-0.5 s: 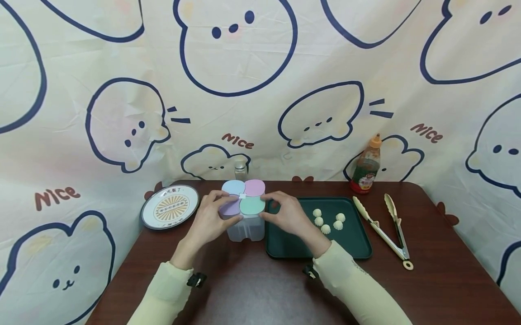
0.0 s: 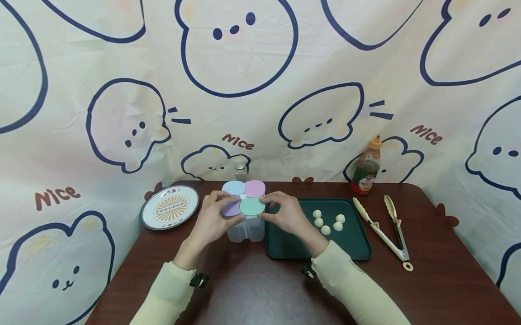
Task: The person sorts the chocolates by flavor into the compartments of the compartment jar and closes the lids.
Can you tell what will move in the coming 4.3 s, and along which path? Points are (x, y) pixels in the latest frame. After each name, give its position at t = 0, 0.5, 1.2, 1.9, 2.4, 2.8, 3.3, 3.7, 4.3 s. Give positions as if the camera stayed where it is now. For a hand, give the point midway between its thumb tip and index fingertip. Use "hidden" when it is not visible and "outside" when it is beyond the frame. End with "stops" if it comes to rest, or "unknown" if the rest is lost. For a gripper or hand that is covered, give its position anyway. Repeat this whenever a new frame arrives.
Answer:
right hand: (254, 208) (254, 208) (254, 207) (265, 201) (280, 198) (297, 197) (324, 196) (343, 198) (370, 211)

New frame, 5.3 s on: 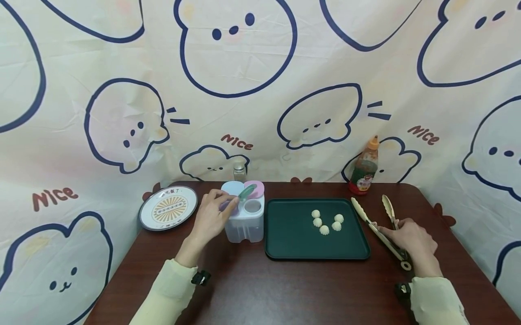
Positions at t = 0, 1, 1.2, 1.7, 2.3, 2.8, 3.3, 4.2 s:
cream-tipped metal tongs: (384, 230) (387, 225) (387, 224) (387, 223) (385, 220) (377, 214) (363, 213) (345, 216)
right hand: (385, 227) (388, 233) (388, 229) (389, 227) (389, 223) (380, 219) (365, 219) (346, 223)

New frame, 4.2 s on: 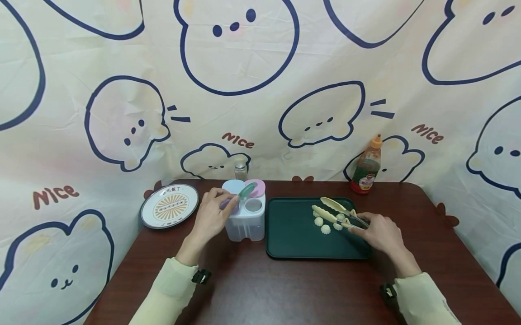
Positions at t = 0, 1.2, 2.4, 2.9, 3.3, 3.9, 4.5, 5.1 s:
cream-tipped metal tongs: (347, 218) (345, 218) (327, 209) (311, 206) (294, 207) (287, 210) (297, 207) (337, 207)
round white chocolate: (316, 214) (319, 208) (294, 192) (277, 191) (259, 194) (253, 199) (256, 230) (256, 230)
right hand: (348, 222) (347, 224) (329, 214) (314, 213) (297, 214) (290, 216) (301, 214) (339, 212)

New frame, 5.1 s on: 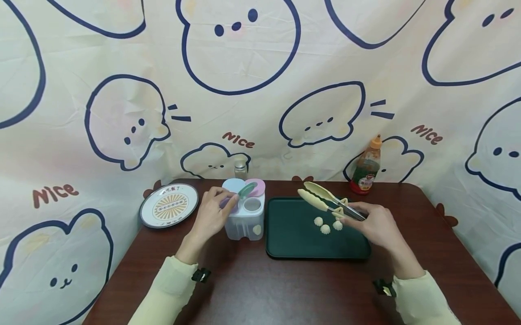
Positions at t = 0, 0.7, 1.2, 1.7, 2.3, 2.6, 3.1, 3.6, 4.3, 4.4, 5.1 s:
cream-tipped metal tongs: (337, 207) (358, 214) (366, 222) (368, 225) (367, 225) (367, 225) (362, 221) (347, 216) (324, 208) (320, 208) (295, 208)
round white chocolate: hidden (339, 217) (339, 217) (339, 217) (338, 214) (337, 212) (331, 205) (313, 199) (289, 194) (286, 193) (259, 195)
right hand: (339, 211) (358, 219) (367, 227) (370, 230) (369, 231) (369, 231) (363, 227) (348, 221) (326, 214) (323, 214) (296, 213)

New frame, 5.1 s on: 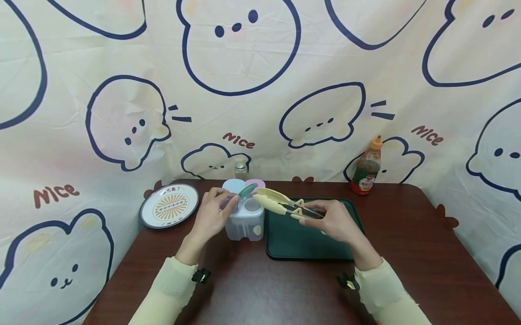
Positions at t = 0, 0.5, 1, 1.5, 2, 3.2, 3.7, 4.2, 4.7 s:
cream-tipped metal tongs: (295, 209) (288, 210) (291, 210) (314, 208) (329, 211) (343, 223) stops
round white chocolate: (259, 195) (252, 199) (252, 235) stops
right hand: (296, 214) (289, 216) (293, 215) (315, 213) (330, 216) (345, 228) stops

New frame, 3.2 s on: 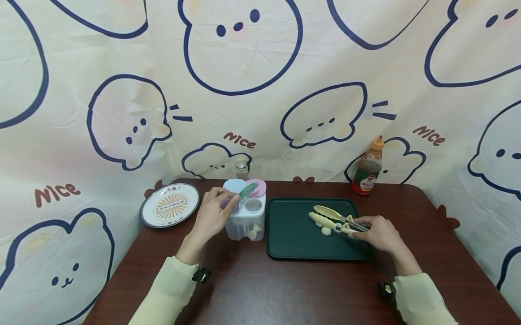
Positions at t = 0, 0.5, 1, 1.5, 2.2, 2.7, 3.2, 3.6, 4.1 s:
cream-tipped metal tongs: (344, 223) (346, 221) (348, 224) (348, 223) (340, 217) (332, 212) (318, 208) (305, 207) (290, 209)
round white chocolate: (319, 223) (319, 223) (319, 223) (318, 211) (309, 204) (298, 197) (283, 194) (270, 193) (255, 197)
right hand: (346, 228) (348, 226) (350, 229) (349, 228) (341, 223) (332, 218) (320, 214) (306, 213) (292, 215)

